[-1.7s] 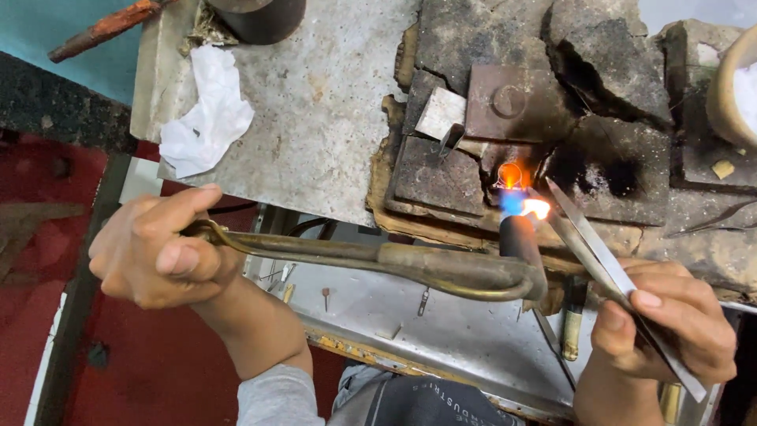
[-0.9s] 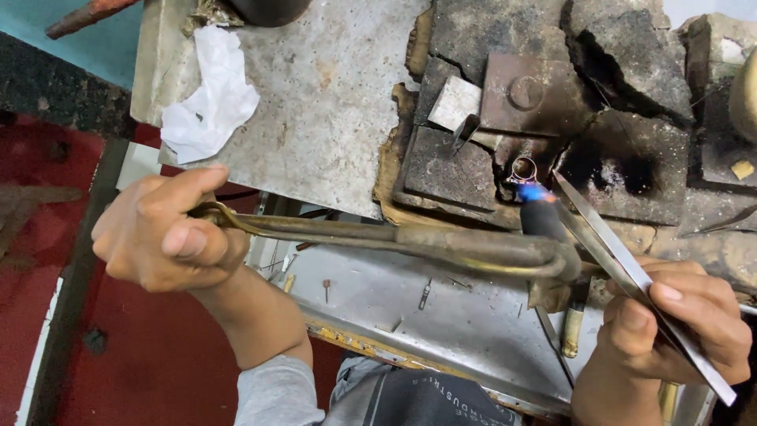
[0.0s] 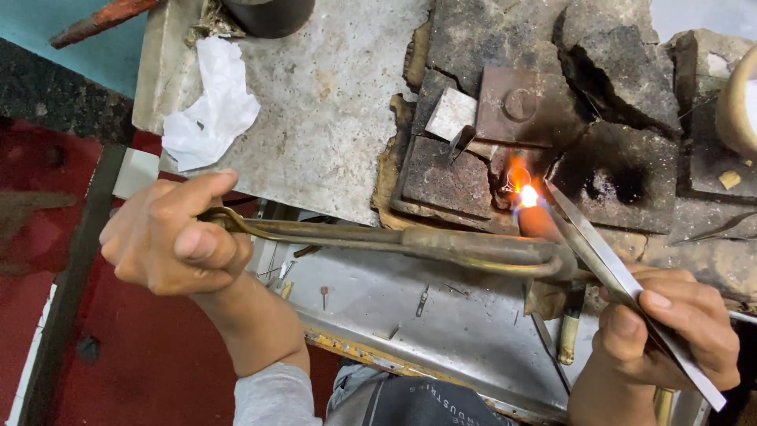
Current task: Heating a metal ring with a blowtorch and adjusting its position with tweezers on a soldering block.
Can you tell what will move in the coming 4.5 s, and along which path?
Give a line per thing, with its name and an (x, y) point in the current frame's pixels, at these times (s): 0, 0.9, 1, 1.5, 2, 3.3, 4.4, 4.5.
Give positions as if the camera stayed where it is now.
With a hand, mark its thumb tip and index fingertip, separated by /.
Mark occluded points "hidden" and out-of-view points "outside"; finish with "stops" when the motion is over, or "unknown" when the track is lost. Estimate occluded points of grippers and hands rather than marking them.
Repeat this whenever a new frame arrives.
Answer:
brass blowtorch: (406, 241) (368, 261) (360, 265) (371, 260) (380, 253) (384, 250) (391, 248) (394, 246)
left hand: (178, 229)/(221, 180) (127, 250)/(192, 177) (120, 249)/(186, 180) (135, 243)/(191, 184) (147, 239)/(201, 181) (145, 238)/(202, 179) (154, 235)/(207, 177) (157, 235)/(207, 176)

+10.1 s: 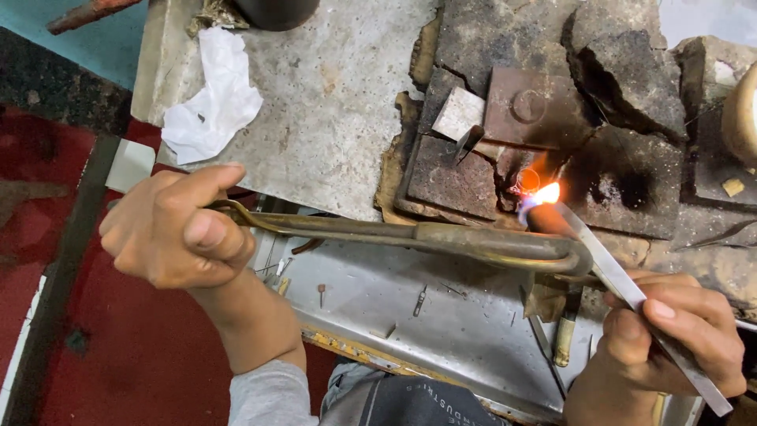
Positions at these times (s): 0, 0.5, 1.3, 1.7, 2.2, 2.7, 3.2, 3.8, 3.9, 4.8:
brass blowtorch: (418, 235) (411, 247) (413, 248) (415, 245) (412, 247) (352, 261) (342, 264) (331, 270) (330, 270) (348, 269)
long steel tweezers: (635, 299) (636, 301) (638, 300) (636, 300) (637, 301) (696, 273) (680, 274) stops
left hand: (188, 216)/(227, 172) (173, 225)/(220, 178) (175, 224)/(222, 177) (182, 221)/(223, 177) (179, 223)/(222, 177) (120, 237)/(180, 179) (127, 235)/(181, 177) (117, 238)/(173, 178) (115, 238)/(172, 177) (126, 237)/(184, 179)
right hand: (632, 315)/(655, 310) (632, 312)/(656, 310) (633, 313)/(661, 313) (633, 312)/(657, 310) (636, 311)/(662, 315) (743, 360)/(708, 309) (728, 351)/(689, 310) (728, 347)/(692, 313) (730, 347)/(698, 311) (737, 357)/(685, 310)

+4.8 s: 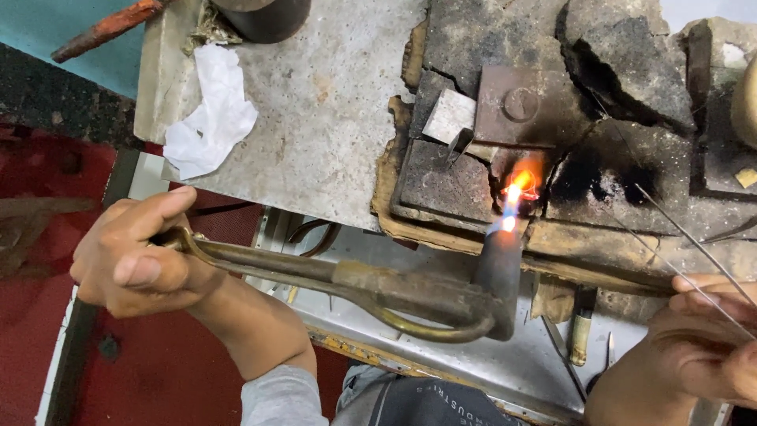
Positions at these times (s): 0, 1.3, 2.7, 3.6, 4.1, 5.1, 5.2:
brass blowtorch: (339, 279) (338, 286) (42, 174) (114, 193) (162, 193) (192, 182) (189, 186)
long steel tweezers: (698, 272) (699, 270) (673, 221) (674, 218) (635, 290) (638, 282) (630, 286)
left hand: (114, 262)/(175, 199) (119, 266)/(175, 201) outside/(87, 255) (8, 253)/(95, 231) (7, 251)/(101, 190) (19, 245)/(113, 184) (14, 247)/(113, 183)
right hand: outside/(704, 306) outside/(697, 304) (729, 246)/(725, 229) (712, 228)/(698, 221) (629, 320)/(668, 299) (635, 301)/(668, 293) (630, 319)/(666, 302)

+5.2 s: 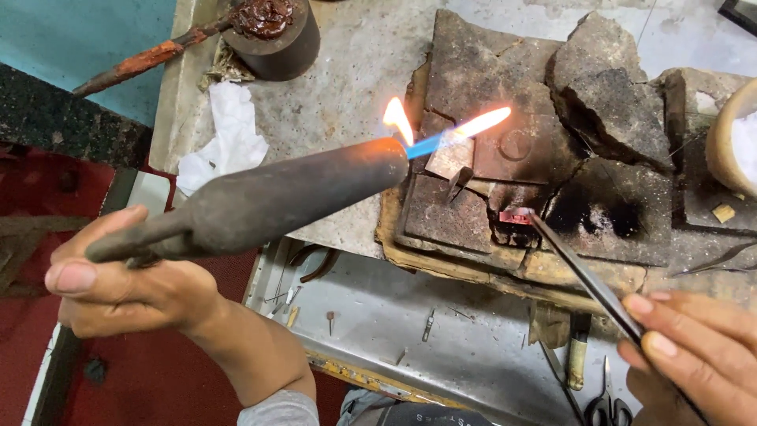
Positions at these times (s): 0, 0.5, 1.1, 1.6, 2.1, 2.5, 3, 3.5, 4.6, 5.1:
brass blowtorch: (211, 220) (216, 217) (223, 212) (217, 198) (256, 201) (288, 196) (302, 201) (286, 199) (396, 193) (427, 205)
long steel tweezers: (621, 316) (596, 348) (616, 329) (620, 327) (716, 270) (729, 274) (737, 282) outside (664, 284) (669, 294)
metal ring: (516, 215) (516, 232) (518, 220) (519, 217) (603, 241) (600, 244) (607, 257) (620, 285) (522, 205) (543, 208)
left hand: (57, 282)/(138, 216) (61, 273)/(138, 214) (63, 275)/(134, 211) (61, 277)/(137, 231) (62, 273)/(141, 207) (69, 269)/(153, 205) (77, 268)/(160, 206) (81, 265)/(165, 206) (257, 194)/(258, 207) (291, 196)/(286, 206)
right hand: (622, 348)/(654, 332) (597, 377)/(634, 371) (614, 366)/(651, 343) (624, 357)/(660, 349) outside outside outside outside (652, 276)/(673, 273) (652, 286)/(680, 285)

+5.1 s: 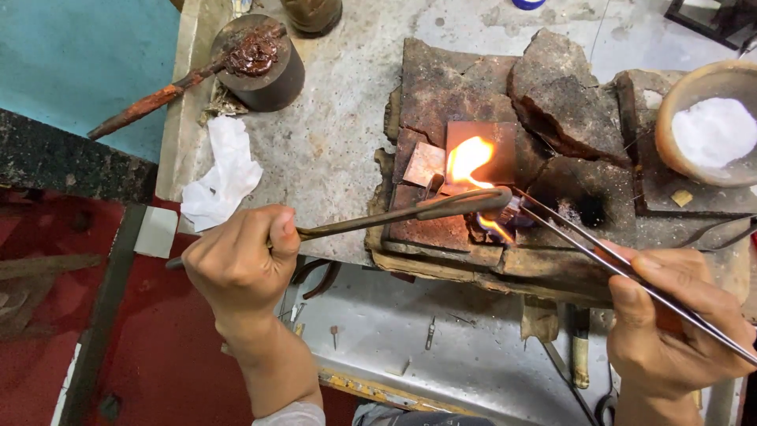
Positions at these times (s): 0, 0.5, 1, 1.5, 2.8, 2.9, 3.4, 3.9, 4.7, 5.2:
brass blowtorch: (408, 213) (398, 212) (336, 271) (405, 267) (399, 265) (396, 264) (406, 262) (413, 259) (419, 257) (420, 259)
long steel tweezers: (639, 278) (647, 284) (709, 294) (726, 303) (720, 289) (716, 291) (701, 290) stops
left hand: (281, 213)/(280, 224) (260, 217)/(275, 215) (196, 262)/(237, 220) (264, 254)/(295, 224) (261, 253)/(289, 219) (260, 254)/(288, 219) (265, 253)/(293, 219) stops
right hand: (622, 272)/(648, 269) (652, 297)/(677, 289) outside/(717, 320) outside outside/(724, 334) outside/(731, 330) (748, 334)/(746, 318) stops

